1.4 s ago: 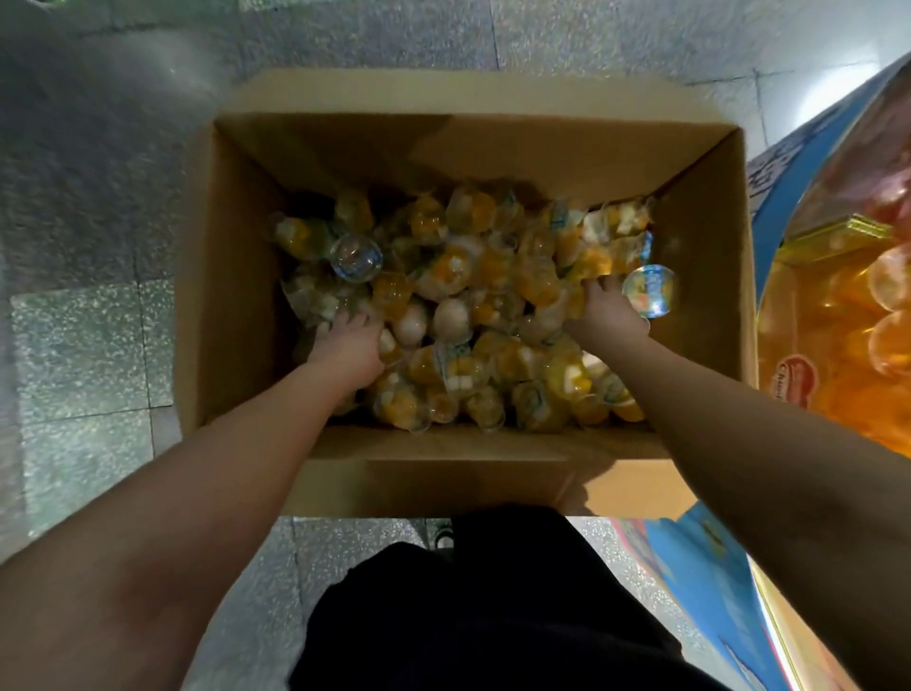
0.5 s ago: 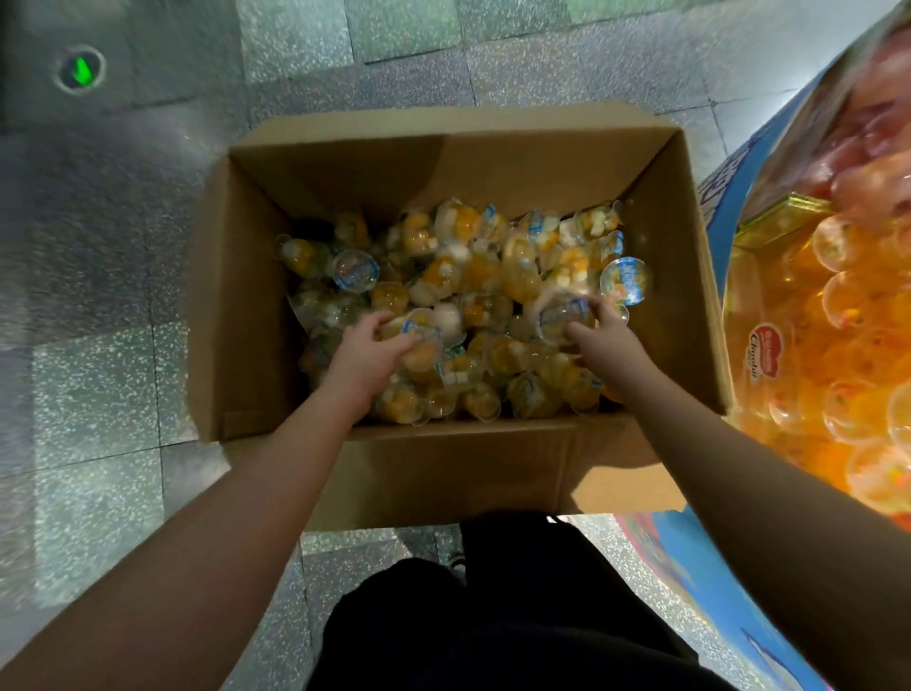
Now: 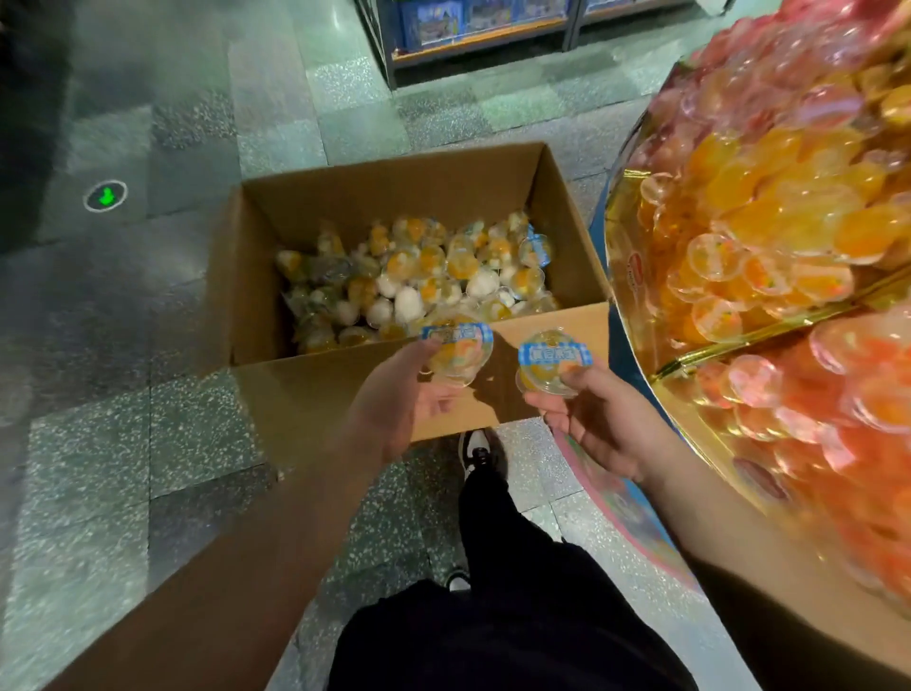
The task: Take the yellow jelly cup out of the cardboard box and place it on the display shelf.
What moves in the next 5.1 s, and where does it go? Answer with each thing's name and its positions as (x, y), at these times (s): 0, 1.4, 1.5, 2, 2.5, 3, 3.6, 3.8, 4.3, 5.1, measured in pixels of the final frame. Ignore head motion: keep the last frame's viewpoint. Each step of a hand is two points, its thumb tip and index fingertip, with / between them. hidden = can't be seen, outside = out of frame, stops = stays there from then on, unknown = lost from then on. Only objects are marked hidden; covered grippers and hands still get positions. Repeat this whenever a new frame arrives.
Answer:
yellow jelly cup with blue label: (457, 350) outside outside outside outside outside outside outside outside hidden
yellow jelly cup with blue label: (552, 362) outside outside outside outside outside outside outside outside hidden
left hand: (440, 344)/(452, 352) outside outside outside outside outside outside outside outside (669, 473)/(646, 447)
right hand: (558, 383)/(549, 358) outside outside outside outside outside outside outside outside (802, 518)/(782, 475)

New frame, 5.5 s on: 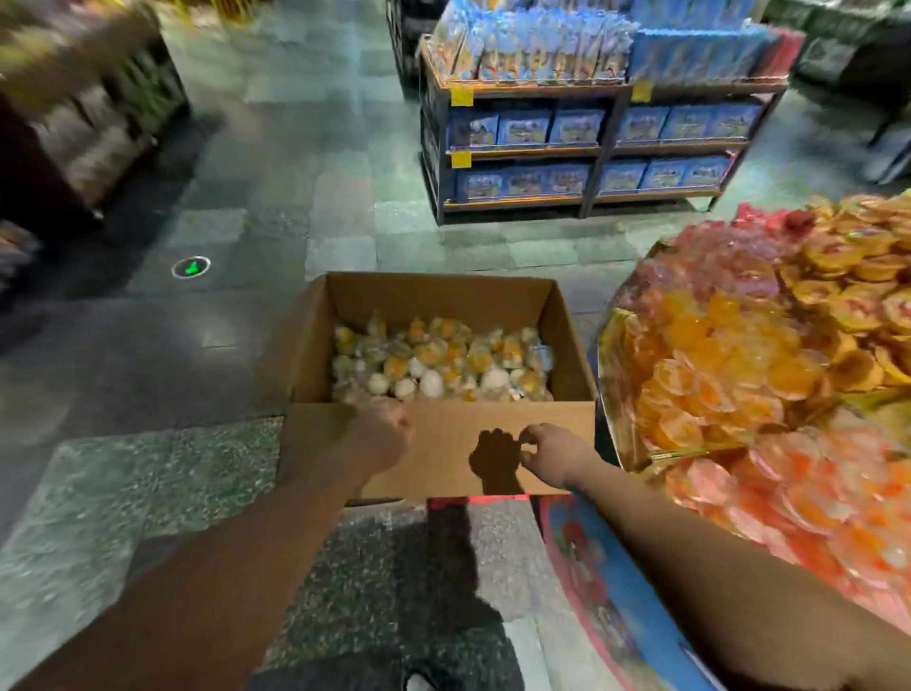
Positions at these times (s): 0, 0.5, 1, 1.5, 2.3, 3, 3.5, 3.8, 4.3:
yellow jelly cup with blue label: hidden hidden hidden hidden (539, 398) outside outside outside outside
yellow jelly cup with blue label: hidden hidden hidden hidden (589, 405) outside outside outside outside
left hand: (401, 427)/(400, 433) (414, 383)/(414, 386) (462, 389)/(466, 381) (475, 394)/(488, 384) (537, 379)/(542, 391) outside outside outside outside
right hand: (517, 450)/(524, 441) (522, 392)/(526, 393) (516, 390)/(519, 392) (501, 396)/(513, 400) (566, 431)/(587, 403) outside outside outside outside

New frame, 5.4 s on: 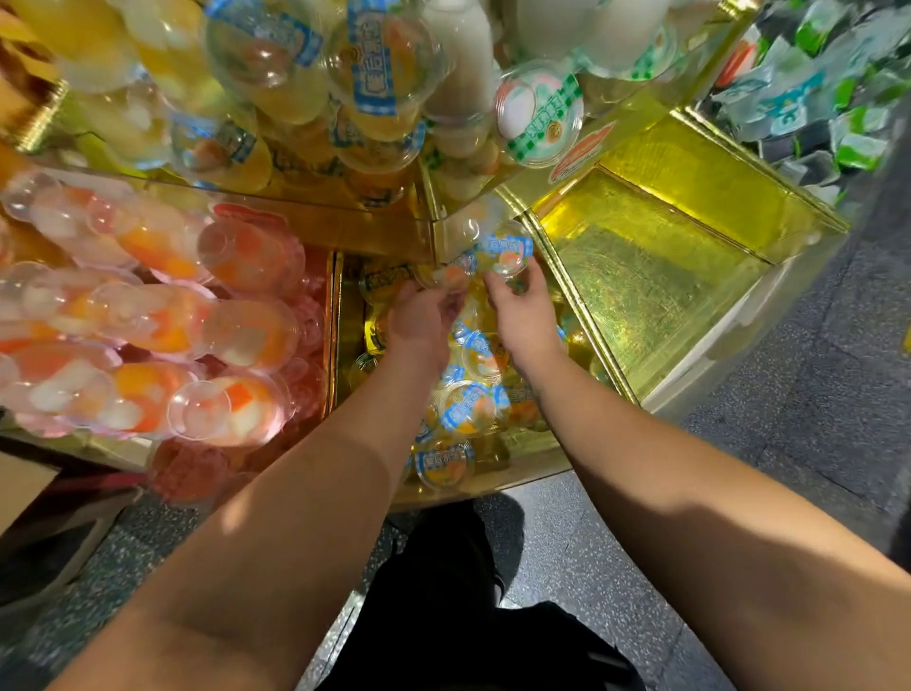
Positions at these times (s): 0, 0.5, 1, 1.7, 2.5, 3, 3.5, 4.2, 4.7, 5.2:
left hand: (462, 281)/(453, 273) (464, 274)/(446, 276) (417, 444)/(412, 410) outside outside outside outside outside outside outside
right hand: (492, 273)/(518, 256) (479, 281)/(515, 266) (504, 419)/(511, 402) outside outside outside outside outside outside outside

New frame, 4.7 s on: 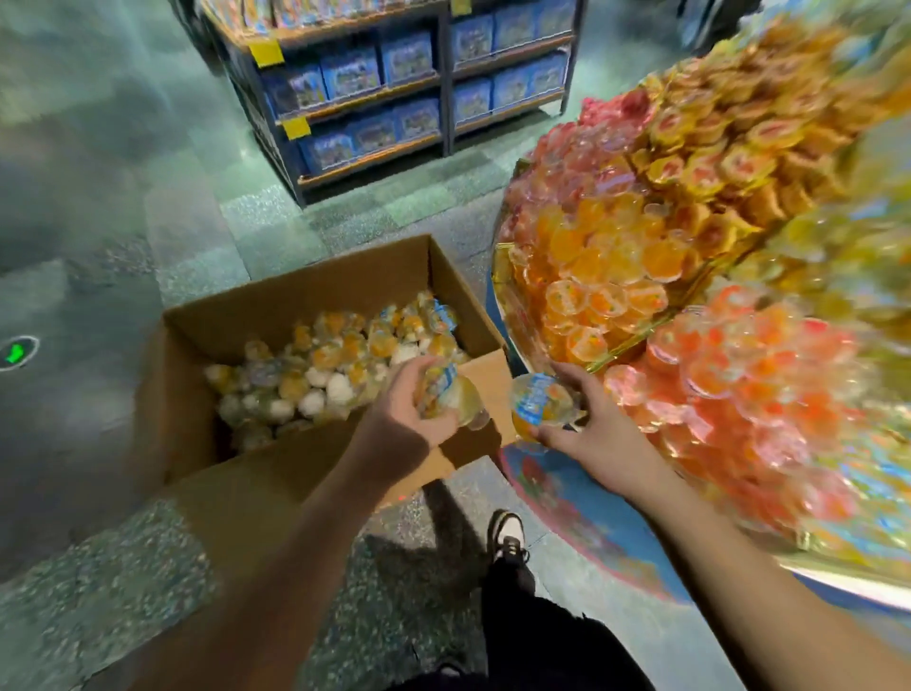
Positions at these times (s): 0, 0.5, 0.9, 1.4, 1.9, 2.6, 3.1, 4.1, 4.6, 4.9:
yellow jelly cup with blue label: (447, 392) (870, 486) outside outside (881, 412) (862, 402) (838, 405) (834, 396) stops
yellow jelly cup with blue label: (542, 403) outside outside outside outside outside outside outside outside outside
left hand: (448, 418)/(441, 363) (894, 526)/(892, 441) outside outside (901, 433)/(858, 404) (884, 419)/(845, 406) (841, 421)/(807, 425) (853, 418)/(857, 422) outside outside
right hand: (532, 433)/(547, 365) outside outside outside outside outside outside outside outside outside

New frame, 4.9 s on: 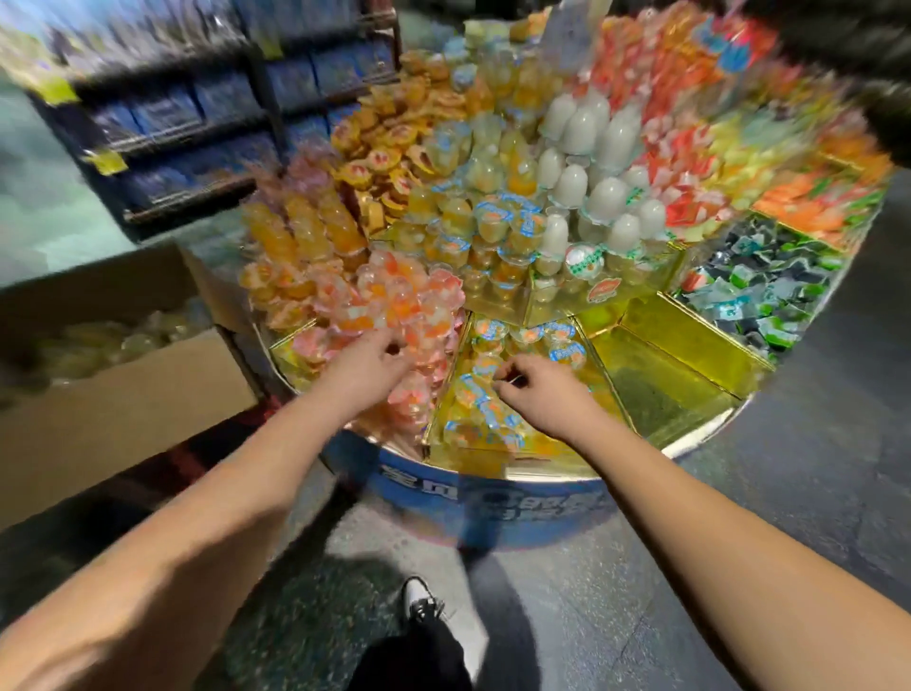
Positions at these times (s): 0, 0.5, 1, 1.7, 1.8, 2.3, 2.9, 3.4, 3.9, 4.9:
yellow jelly cup with blue label: hidden hidden hidden hidden hidden (179, 365) (166, 360) (37, 319) outside (538, 384)
yellow jelly cup with blue label: hidden hidden hidden hidden hidden (183, 333) (173, 324) (90, 298) outside (606, 409)
left hand: (415, 351)/(408, 344) (59, 407)/(62, 391) outside (84, 347)/(89, 354) (103, 353)/(107, 357) (179, 356)/(182, 375) (165, 358)/(165, 373) (37, 325)/(46, 327) outside (547, 432)/(540, 388)
right hand: (495, 383)/(499, 383) (186, 399)/(198, 396) (49, 417)/(60, 416) (106, 349)/(112, 350) (121, 339)/(127, 343) (178, 331)/(186, 342) (183, 330)/(178, 334) (97, 328)/(96, 307) outside (567, 436)/(616, 403)

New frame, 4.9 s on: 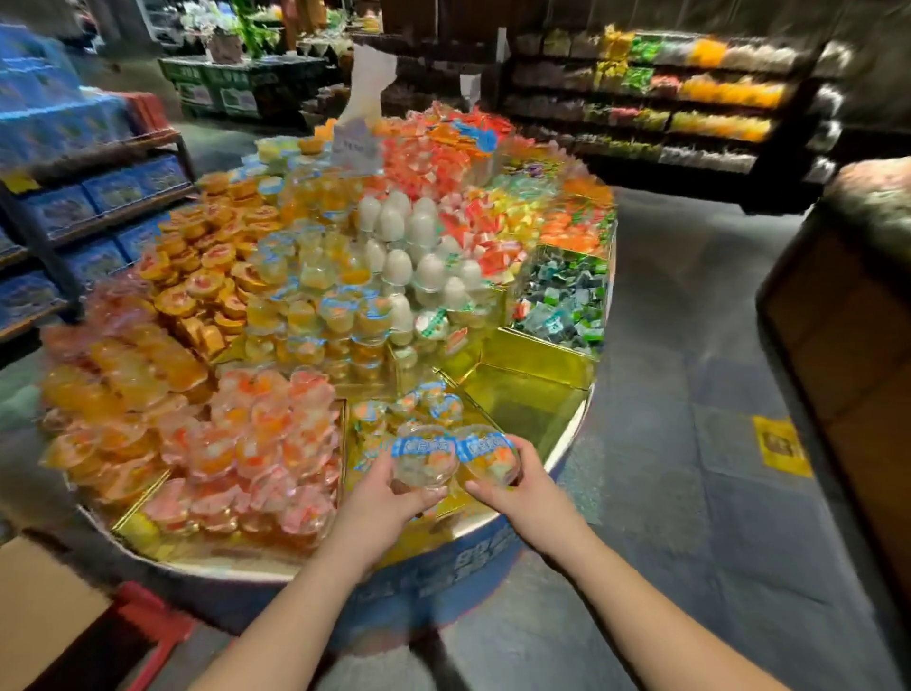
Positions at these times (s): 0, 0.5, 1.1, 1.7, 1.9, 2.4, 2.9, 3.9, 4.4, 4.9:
yellow jelly cup with blue label: (424, 457) (417, 441) (378, 429) (381, 429) (381, 428) (379, 424) hidden hidden hidden hidden
yellow jelly cup with blue label: (487, 454) (465, 436) (416, 423) (416, 427) (415, 425) (413, 420) hidden hidden hidden hidden
left hand: (446, 497)/(427, 459) (427, 468)/(418, 447) (398, 425)/(391, 437) (383, 432)/(380, 433) (379, 433)/(378, 433) (379, 429)/(385, 438) (324, 455)/(326, 454) outside outside outside
right hand: (464, 493)/(493, 444) (461, 437)/(474, 426) (412, 425)/(418, 435) (412, 425)/(429, 440) (412, 424)/(427, 440) (416, 424)/(423, 443) (374, 443)/(381, 457) outside outside outside

